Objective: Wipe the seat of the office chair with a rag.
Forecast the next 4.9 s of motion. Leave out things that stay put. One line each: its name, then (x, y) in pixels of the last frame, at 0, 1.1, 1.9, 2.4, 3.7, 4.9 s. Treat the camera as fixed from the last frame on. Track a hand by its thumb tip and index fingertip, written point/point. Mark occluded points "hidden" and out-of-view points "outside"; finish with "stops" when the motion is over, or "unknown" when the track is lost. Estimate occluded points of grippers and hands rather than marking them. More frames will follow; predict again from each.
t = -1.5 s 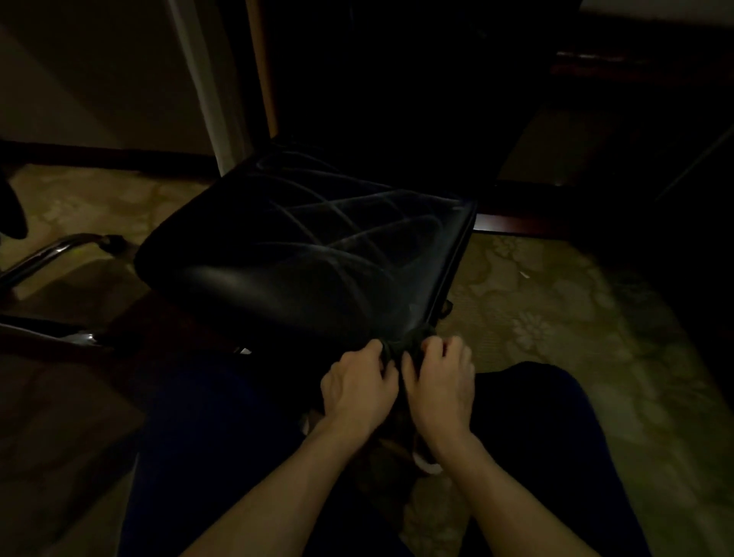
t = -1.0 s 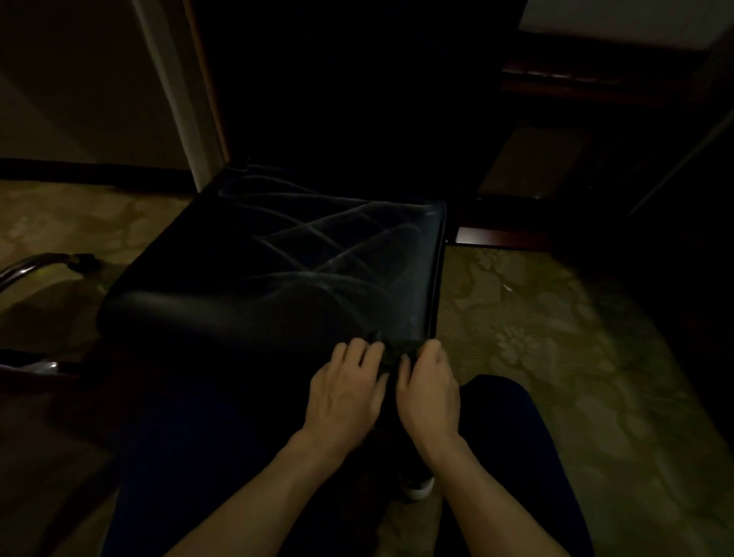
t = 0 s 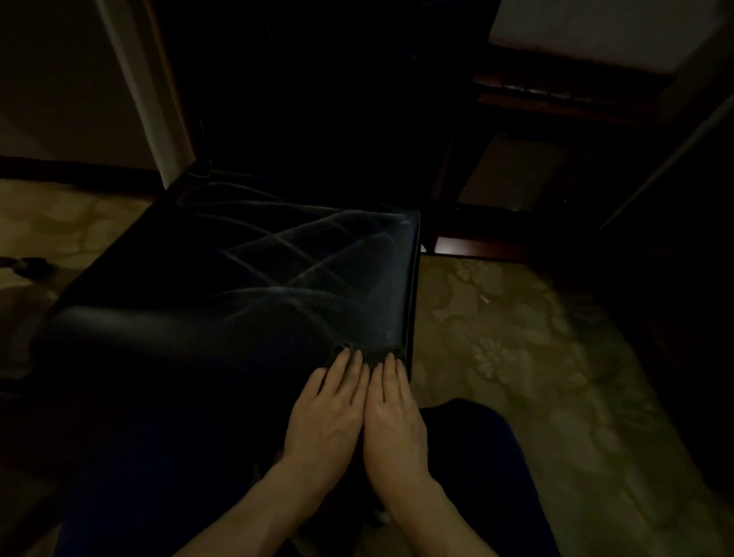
dark green rag: (369, 358) (389, 222) (325, 333) (306, 355) (339, 303) (388, 243)
left hand: (350, 438)/(352, 384) (381, 239)/(384, 219) (318, 364)/(324, 323) (269, 439)/(276, 383) (323, 335)/(334, 293) (375, 264)/(381, 239)
right hand: (373, 447)/(380, 391) (401, 252)/(399, 223) (344, 356)/(342, 315) (317, 448)/(321, 387) (348, 335)/(359, 304) (393, 274)/(398, 243)

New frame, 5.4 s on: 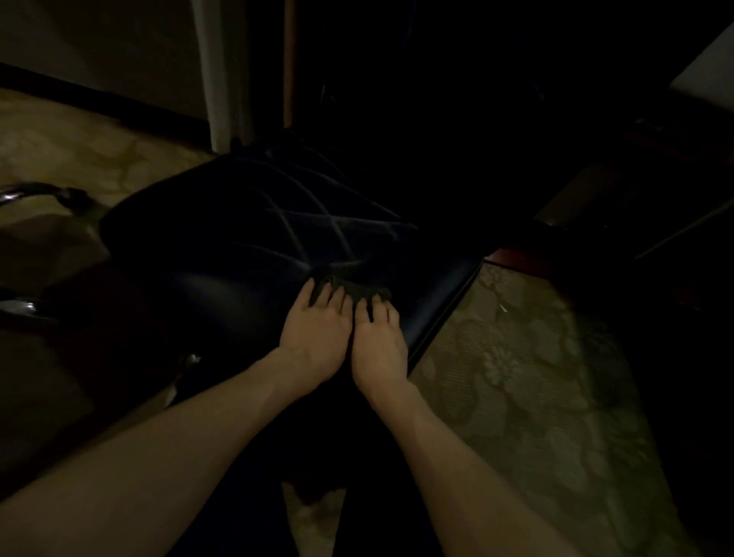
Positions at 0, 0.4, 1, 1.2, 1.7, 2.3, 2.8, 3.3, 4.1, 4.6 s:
dark green rag: (354, 295) (269, 307) (205, 220) (196, 184) (225, 184) (309, 290) (323, 315) (402, 268) (454, 215) (401, 225)
left hand: (346, 325)/(350, 285) (276, 354)/(264, 300) (216, 258)/(193, 214) (198, 217)/(182, 176) (226, 224)/(215, 184) (305, 334)/(300, 281) (311, 358)/(315, 305) (386, 297)/(399, 258) (441, 233)/(450, 212) (389, 252)/(396, 220)
right hand: (356, 328)/(366, 290) (285, 344)/(282, 298) (218, 243)/(218, 221) (208, 208)/(204, 179) (236, 211)/(236, 179) (317, 345)/(324, 303) (325, 351)/(341, 309) (399, 301)/(417, 266) (447, 241)/(457, 222) (398, 259)/(407, 225)

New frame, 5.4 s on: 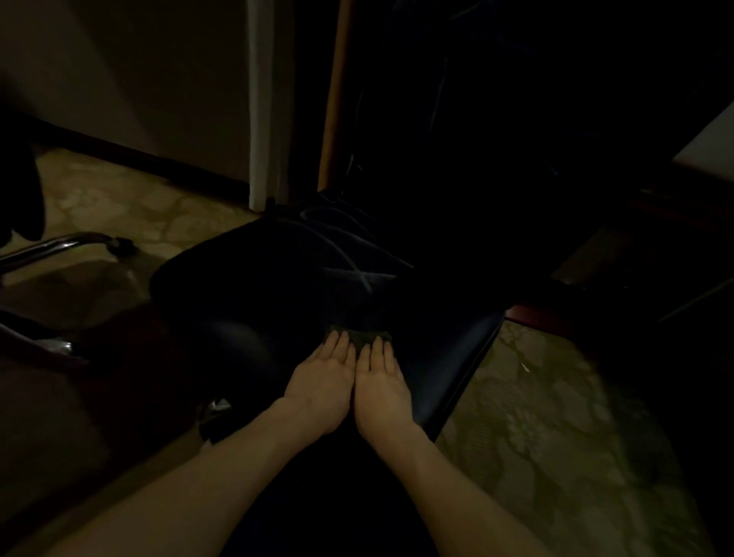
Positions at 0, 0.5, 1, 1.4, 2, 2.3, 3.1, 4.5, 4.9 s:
dark green rag: (360, 341) (413, 286) (439, 252) (416, 247) (366, 286) (351, 320) (357, 313) (247, 232) (216, 262)
left hand: (347, 378)/(354, 332) (396, 309)/(408, 279) (429, 263)/(438, 246) (408, 258)/(412, 248) (352, 314)/(361, 281) (338, 357)/(347, 312) (353, 352)/(355, 305) (265, 250)/(244, 220) (236, 297)/(211, 277)
right hand: (361, 377)/(372, 337) (406, 324)/(424, 287) (438, 275)/(445, 257) (414, 273)/(421, 244) (364, 325)/(369, 285) (355, 362)/(355, 315) (366, 347)/(361, 308) (266, 250)/(260, 233) (225, 261)/(225, 259)

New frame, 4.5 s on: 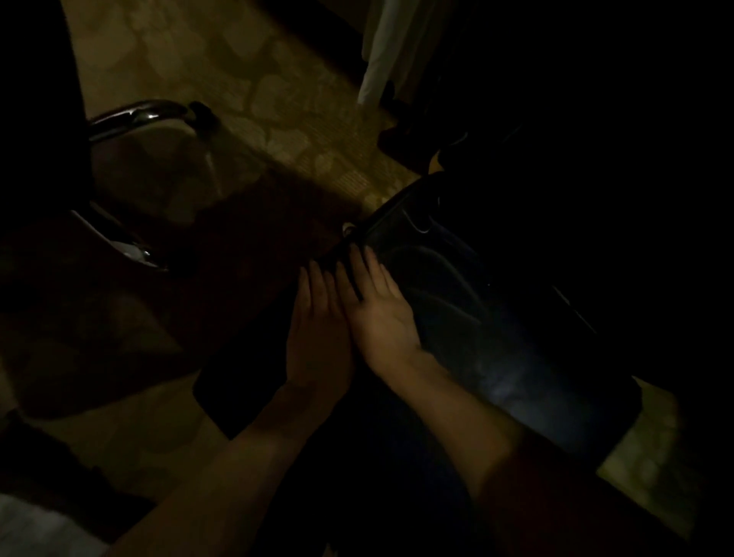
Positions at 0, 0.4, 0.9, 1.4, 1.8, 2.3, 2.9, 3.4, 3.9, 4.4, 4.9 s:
dark green rag: (331, 270) (286, 302) (386, 223) (457, 180) (426, 198) (406, 279) (471, 190) (452, 290) (456, 305) (514, 255) (442, 371)
left hand: (349, 311)/(331, 263) (300, 360)/(277, 315) (387, 259)/(375, 223) (450, 210)/(455, 161) (413, 240)/(409, 209) (387, 318)/(387, 285) (456, 226)/(466, 178) (430, 327)/(447, 282) (435, 342)/(448, 296) (486, 286)/(519, 244) (406, 423)/(425, 378)
right hand: (350, 300)/(349, 265) (293, 326)/(298, 297) (403, 255)/(406, 218) (463, 205)/(476, 166) (426, 243)/(432, 222) (406, 332)/(408, 303) (466, 226)/(482, 190) (447, 339)/(460, 303) (448, 353)/(458, 323) (507, 298)/(524, 263) (436, 422)/(450, 390)

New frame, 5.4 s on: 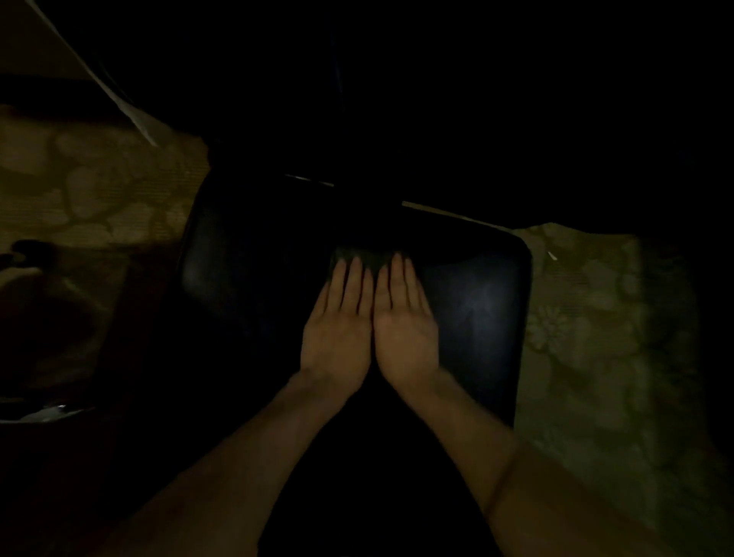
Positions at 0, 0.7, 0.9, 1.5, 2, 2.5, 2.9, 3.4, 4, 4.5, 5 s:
dark green rag: (370, 262) (509, 239) (438, 224) (199, 189) (155, 257) (142, 384) (171, 270) (131, 501) (162, 327) (372, 215) (518, 254)
left hand: (363, 319)/(357, 263) (499, 264)/(508, 223) (434, 243)/(434, 221) (196, 207)/(206, 191) (152, 266)/(173, 253) (127, 400)/(153, 396) (157, 296)/(168, 286) (141, 525)/(140, 497) (163, 361)/(169, 357) (364, 233)/(378, 218) (497, 269)/(521, 247)
right hand: (387, 307)/(392, 276) (506, 275)/(523, 246) (442, 254)/(450, 248) (202, 203)/(213, 180) (173, 260)/(176, 257) (162, 407)/(164, 387) (201, 284)/(191, 266) (137, 493)/(137, 482) (213, 348)/(190, 333) (406, 245)/(392, 220) (521, 301)/(518, 275)

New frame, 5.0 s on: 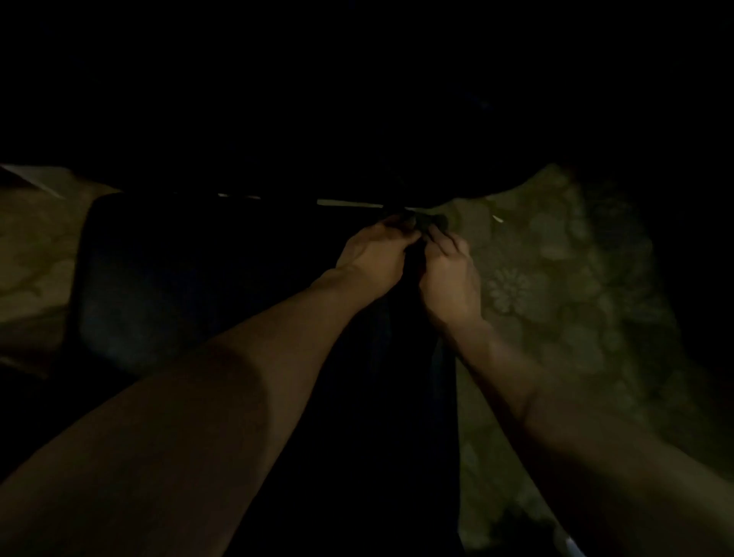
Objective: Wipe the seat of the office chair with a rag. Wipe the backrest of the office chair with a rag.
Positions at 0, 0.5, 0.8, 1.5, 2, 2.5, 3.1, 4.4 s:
dark green rag: (422, 224) (413, 351) (451, 280) (457, 380) (431, 221) (454, 416) (428, 486) hidden
left hand: (403, 243)/(424, 216) (358, 433)/(405, 376) (430, 284)/(459, 255) (437, 403)/(455, 388) (410, 239)/(441, 208) (423, 446)/(468, 409) (405, 488)/(404, 474) unknown
right hand: (437, 270)/(431, 245) (418, 394)/(419, 367) (450, 302)/(450, 278) (442, 427)/(451, 391) (436, 245)/(434, 229) (457, 455)/(454, 429) (459, 480)/(459, 461) unknown

